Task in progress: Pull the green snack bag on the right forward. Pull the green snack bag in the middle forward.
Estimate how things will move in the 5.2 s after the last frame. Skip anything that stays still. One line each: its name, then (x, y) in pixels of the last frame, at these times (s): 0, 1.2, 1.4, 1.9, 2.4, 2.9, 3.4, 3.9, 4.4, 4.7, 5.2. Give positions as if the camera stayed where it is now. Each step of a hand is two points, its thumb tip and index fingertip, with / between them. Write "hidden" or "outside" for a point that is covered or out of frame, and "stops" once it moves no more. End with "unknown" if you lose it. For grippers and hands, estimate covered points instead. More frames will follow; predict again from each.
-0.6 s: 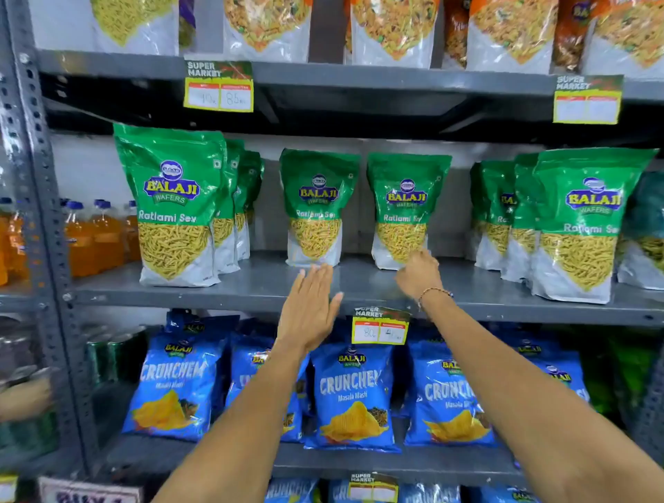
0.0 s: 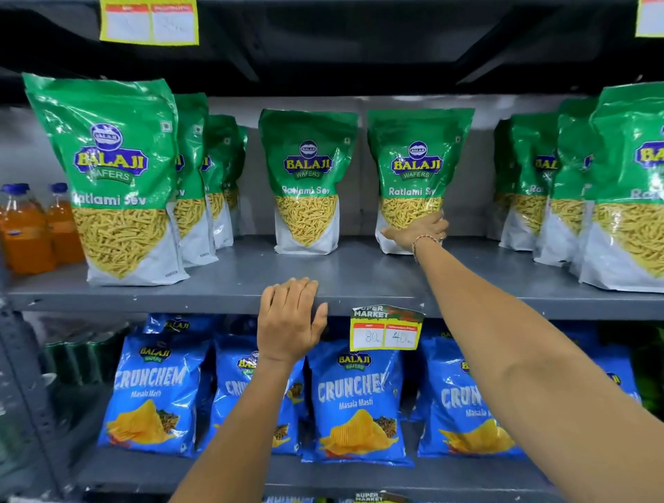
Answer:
green Balaji Ratlami Sev snack bag: (414, 181) (429, 183) (434, 183) (446, 182) (451, 181) (444, 183) (438, 182) stops
left hand: (321, 295)/(310, 281) (321, 298)/(308, 287) (320, 299)/(306, 288) (320, 300)/(307, 290) (320, 300)/(307, 289) (320, 299)/(307, 287) (320, 299)/(308, 286) (309, 298)/(300, 287) (209, 299)/(203, 281) stops
right hand: (384, 230)/(443, 216) (398, 244)/(455, 234) (400, 248)/(460, 238) (408, 256)/(474, 245) (409, 260)/(477, 250) (404, 254)/(469, 245) (403, 250)/(465, 239) (407, 228)/(462, 218) (299, 246)/(320, 230) (281, 225)/(337, 214) (275, 230)/(335, 213)

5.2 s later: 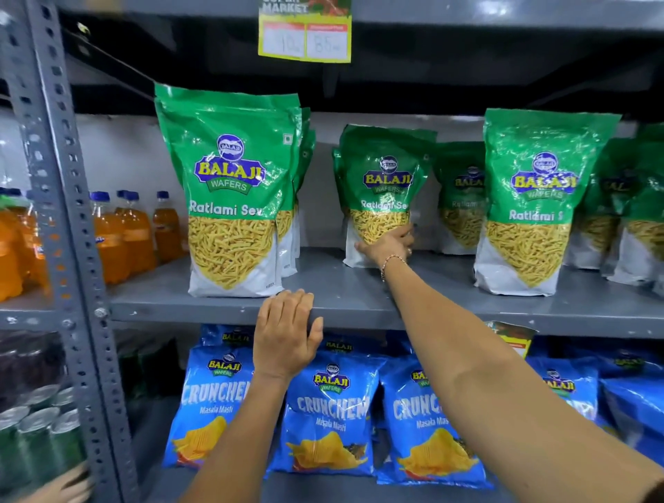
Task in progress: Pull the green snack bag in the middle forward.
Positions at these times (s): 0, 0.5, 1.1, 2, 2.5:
green Balaji Ratlami Sev snack bag: (385, 196) (392, 197) (406, 198) (396, 198) (396, 198)
right hand: (355, 243)/(412, 228) (358, 257)/(419, 237) (363, 272)/(435, 254) (358, 261)/(424, 251) (360, 258)/(435, 249)

